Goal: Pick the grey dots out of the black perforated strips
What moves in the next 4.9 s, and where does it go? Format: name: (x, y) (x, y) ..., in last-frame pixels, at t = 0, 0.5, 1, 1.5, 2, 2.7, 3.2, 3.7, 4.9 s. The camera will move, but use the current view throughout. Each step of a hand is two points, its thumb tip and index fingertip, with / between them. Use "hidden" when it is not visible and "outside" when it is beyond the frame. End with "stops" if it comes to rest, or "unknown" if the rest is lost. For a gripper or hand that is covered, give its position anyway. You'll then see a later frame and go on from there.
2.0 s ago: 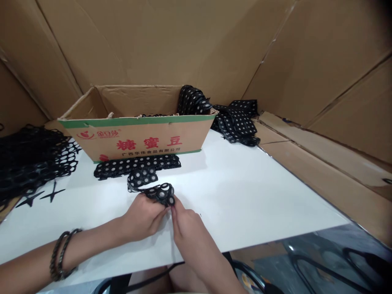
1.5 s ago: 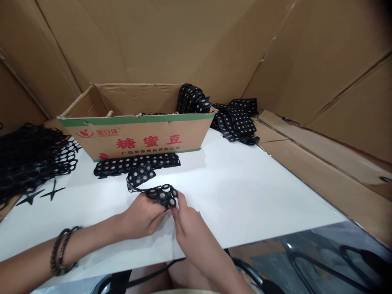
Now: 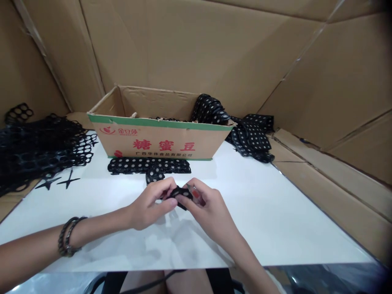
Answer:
black strip with grey dots: (167, 186) (163, 185) (162, 187) (157, 182) (157, 180) (156, 178) (160, 180) (196, 185) (155, 171)
small pointed metal tool: (194, 191) (201, 182) (186, 196) (183, 196) (177, 190) (173, 187) (194, 184) hidden (178, 169)
left hand: (178, 197)/(171, 200) (183, 194)/(182, 199) (181, 195)/(178, 202) (179, 195)/(171, 203) (170, 188)/(166, 200) (169, 187)/(165, 198) (172, 186)/(166, 198) (205, 181)/(195, 196) (141, 160)/(143, 155)
right hand: (180, 194)/(187, 199) (200, 190)/(193, 184) (203, 211)/(187, 193) (199, 212)/(184, 193) (188, 209)/(180, 185) (175, 195)/(176, 178) (195, 192)/(190, 178) unknown

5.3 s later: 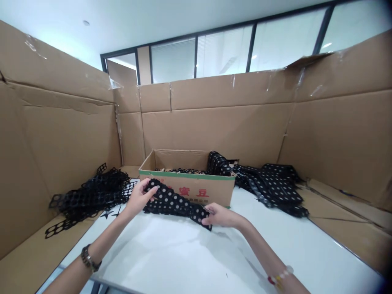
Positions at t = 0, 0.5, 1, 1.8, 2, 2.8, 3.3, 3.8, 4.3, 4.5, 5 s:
black strip with grey dots: hidden hidden hidden (223, 163) (221, 164) (189, 231) (148, 243) (169, 242) stops
small pointed metal tool: (207, 211) (195, 200) (196, 201) (202, 204) (206, 207) (209, 204) (210, 205) (209, 204) (213, 220) (213, 222) (211, 223)
left hand: (157, 185)/(156, 184) (152, 197)/(144, 202) (149, 199)/(144, 200) (225, 169)/(223, 168) (229, 174)/(225, 173) (171, 216)/(173, 196) (174, 239)/(169, 221) (191, 232)/(188, 235) (198, 221)/(203, 224) (196, 220)/(199, 225) (199, 223)/(198, 237)
right hand: (200, 218)/(205, 220) (195, 201)/(196, 202) (196, 204)/(198, 202) (202, 205)/(205, 208) (202, 206)/(206, 208) (209, 204)/(208, 207) (208, 205)/(209, 209) (207, 204)/(209, 210) (202, 218)/(197, 216) (203, 224)/(198, 222) (197, 221)/(207, 234)

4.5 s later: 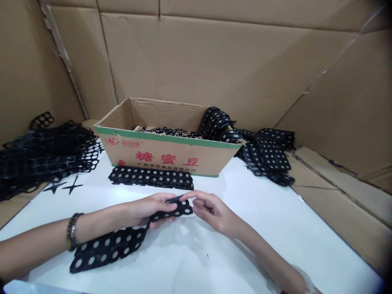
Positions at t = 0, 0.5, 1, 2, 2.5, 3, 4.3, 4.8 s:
black strip with grey dots: (135, 235) (135, 239) (129, 241) (129, 246) (123, 247) stops
small pointed metal tool: (203, 206) (202, 208) (183, 204) (174, 205) (174, 202) (175, 206) (177, 206) (173, 205)
left hand: (181, 205)/(184, 207) (185, 214)/(181, 227) (176, 203)/(178, 214) (174, 205)/(170, 224) (170, 204)/(163, 221) stops
right hand: (190, 210)/(182, 202) (183, 206)/(194, 219) (185, 207)/(186, 216) (181, 220)/(178, 219) (179, 210)/(176, 213) (185, 217)/(171, 194) (179, 209)/(176, 192) (183, 216)/(173, 194)

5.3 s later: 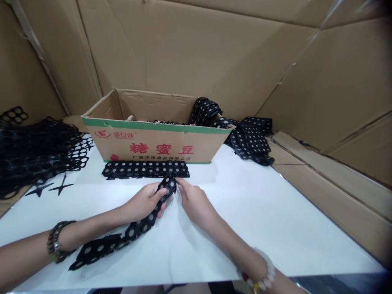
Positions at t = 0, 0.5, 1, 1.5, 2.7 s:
black strip with grey dots: (132, 231) (133, 231) (135, 234) (135, 231) (141, 232)
small pointed metal tool: (178, 185) (177, 183) (188, 173) (192, 214) (226, 235)
left hand: (170, 187)/(167, 198) (168, 185)/(167, 195) (169, 190)/(168, 198) (167, 192)/(168, 191) (168, 197)/(169, 194)
right hand: (181, 186)/(172, 181) (179, 183)/(171, 179) (188, 175)/(184, 171) (197, 220)/(198, 220) (228, 244)/(232, 246)

